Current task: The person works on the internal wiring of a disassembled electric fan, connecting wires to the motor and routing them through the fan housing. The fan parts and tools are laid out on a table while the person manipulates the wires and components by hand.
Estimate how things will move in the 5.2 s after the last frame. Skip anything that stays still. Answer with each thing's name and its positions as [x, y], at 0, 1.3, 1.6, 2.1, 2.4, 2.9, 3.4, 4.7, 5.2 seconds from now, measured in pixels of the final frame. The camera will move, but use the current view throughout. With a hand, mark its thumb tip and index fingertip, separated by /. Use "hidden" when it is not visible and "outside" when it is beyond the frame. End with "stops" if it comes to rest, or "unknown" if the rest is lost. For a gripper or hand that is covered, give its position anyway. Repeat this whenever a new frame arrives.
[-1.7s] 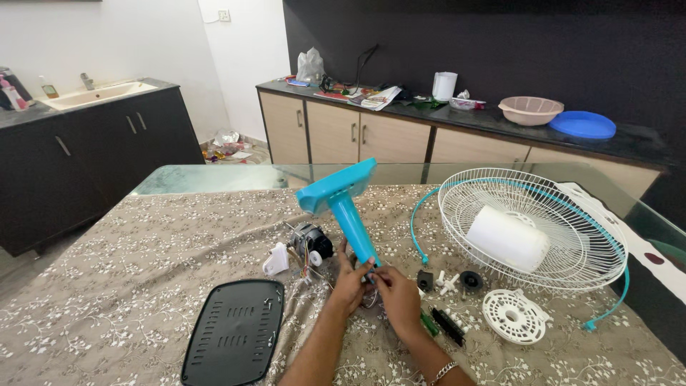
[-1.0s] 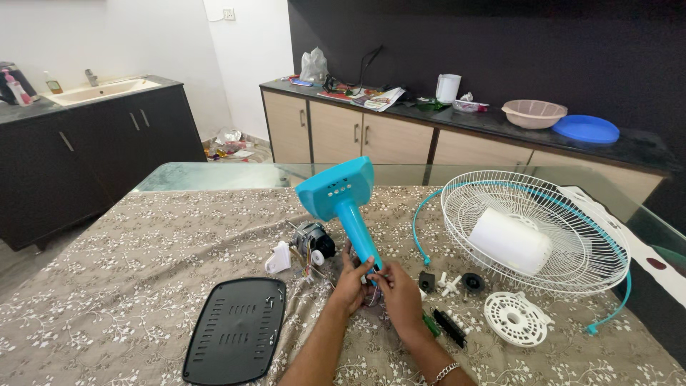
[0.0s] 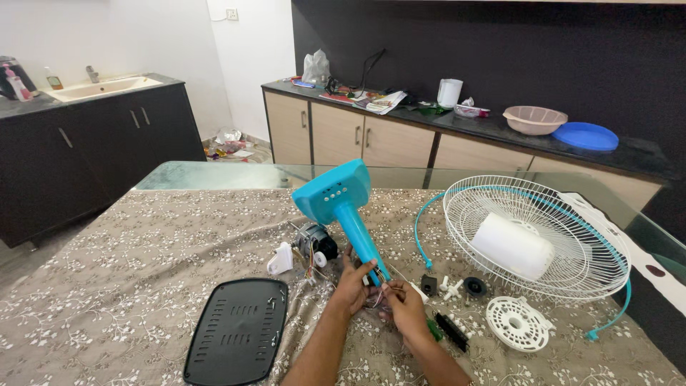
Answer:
turquoise fan base housing: [345, 212] [342, 213] [341, 210] [337, 211] [352, 210] [339, 215] [348, 212] [387, 229] [401, 244]
left hand: [375, 262]/[350, 243] [379, 280]/[348, 242] [376, 278]/[345, 241] [371, 280]/[343, 237] [376, 284]/[349, 232] [371, 284]/[349, 240] [365, 287]/[340, 241] [333, 320]/[328, 296] [338, 292]/[340, 286]
right hand: [385, 286]/[384, 287] [378, 294]/[380, 290] [366, 297]/[372, 292] [381, 294]/[380, 291] [380, 292]/[383, 291] [373, 300]/[369, 303] [372, 293]/[363, 299] [414, 229]/[431, 212] [426, 245]/[435, 230]

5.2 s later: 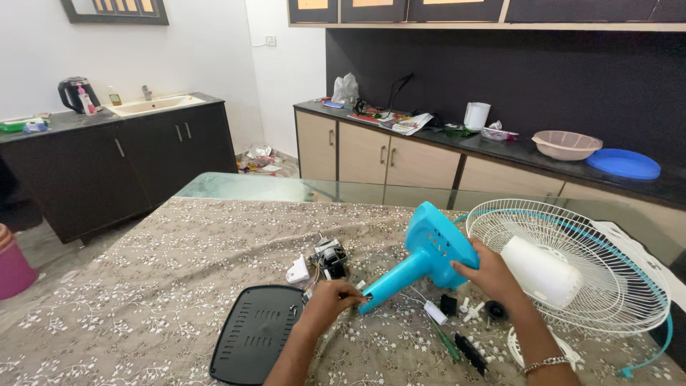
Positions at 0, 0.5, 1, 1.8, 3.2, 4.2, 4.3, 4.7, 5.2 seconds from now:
turquoise fan base housing: [424, 259] [432, 263] [434, 283] [426, 289] [402, 296] [366, 332] [364, 332] [364, 331] [373, 328]
left hand: [360, 302]/[363, 296] [354, 297]/[352, 272] [344, 302]/[345, 293] [337, 295]/[337, 286] [333, 271]/[327, 273] [330, 259]/[322, 265] [327, 257]/[321, 265] [326, 252]/[317, 262] [328, 252]/[311, 266]
right hand: [450, 262]/[459, 248] [452, 275]/[463, 265] [446, 306]/[460, 300] [430, 326]/[446, 315] [390, 347]/[398, 330] [370, 376]/[377, 373] [384, 353]/[391, 343] [391, 330]/[397, 309] [384, 349]/[380, 317]

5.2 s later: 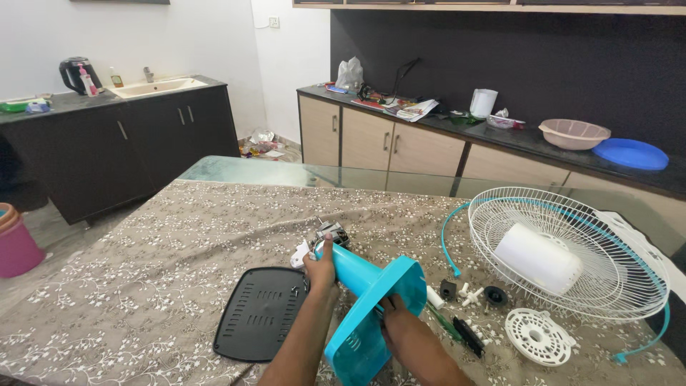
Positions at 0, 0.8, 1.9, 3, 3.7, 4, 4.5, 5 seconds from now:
turquoise fan base housing: [373, 308] [396, 321] [384, 309] [357, 292] [362, 272] [362, 267] [357, 262] [357, 262]
fan motor with wires: [332, 236] [332, 236] [327, 233] [311, 229] [323, 220] stops
left hand: [329, 235]/[313, 248] [357, 261]/[351, 260] [344, 249]/[316, 215] [313, 226]/[322, 222] [328, 267]/[328, 244] [330, 258]/[319, 243] [380, 278]/[385, 263] [370, 272]/[368, 266]
right hand: [383, 327]/[380, 297] [403, 330]/[409, 323] [404, 294]/[397, 290] [371, 291]/[364, 289] [382, 279]/[383, 270] [386, 277]/[388, 264] [387, 280]/[386, 272] [400, 276]/[392, 268]

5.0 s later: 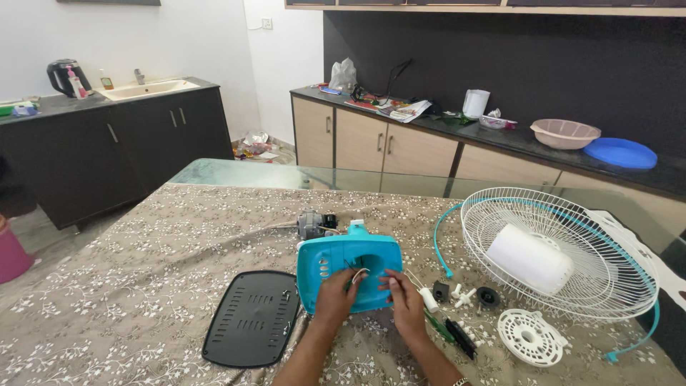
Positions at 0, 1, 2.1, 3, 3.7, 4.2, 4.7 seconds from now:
white cylindrical capacitor: [428, 298] [428, 298] [428, 298] [428, 298] [424, 296] [417, 260] [373, 278]
left hand: [363, 278]/[361, 272] [357, 283]/[359, 274] [359, 281]/[356, 273] [360, 290]/[362, 272] [370, 315]/[364, 295] [315, 263]/[294, 256] [376, 291]/[368, 262]
right hand: [394, 282]/[386, 273] [364, 285]/[360, 266] [376, 283]/[370, 275] [367, 288]/[368, 286] [413, 295]/[426, 284] [427, 259]/[424, 253] [382, 279]/[380, 271]

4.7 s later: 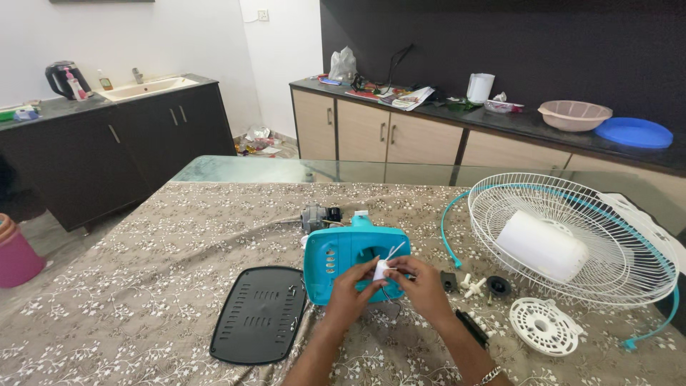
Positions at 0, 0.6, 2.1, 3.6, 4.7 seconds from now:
left hand: [385, 284]/[376, 254] [367, 273]/[367, 264] [379, 280]/[381, 270] [292, 318]/[289, 313] [296, 315]/[294, 311]
right hand: [391, 272]/[389, 264] [377, 286]/[374, 263] [388, 273]/[386, 253] [377, 280]/[374, 270] [378, 280]/[379, 270]

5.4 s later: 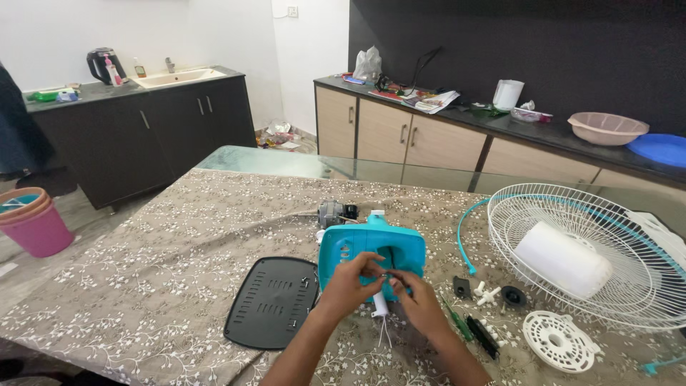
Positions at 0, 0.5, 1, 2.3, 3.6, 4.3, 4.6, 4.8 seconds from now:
white cylindrical capacitor: [379, 303] [379, 303] [379, 303] [375, 307] [402, 305] [392, 306] stops
green-handled wire cutter: [460, 324] [460, 324] [460, 324] hidden [432, 276] [410, 285] [412, 283] [406, 288]
left hand: [384, 281]/[381, 258] [390, 283]/[386, 266] [382, 298]/[379, 289] [387, 320]/[383, 303] [400, 268]/[405, 266] [405, 264]/[414, 263] [403, 264]/[408, 258] [402, 268]/[405, 262]
right hand: [392, 281]/[388, 271] [399, 280]/[392, 280] [393, 286]/[391, 285] [423, 322]/[421, 313] [439, 255]/[423, 254] [416, 270]/[405, 268] [417, 270]/[408, 268] [410, 275]/[406, 267]

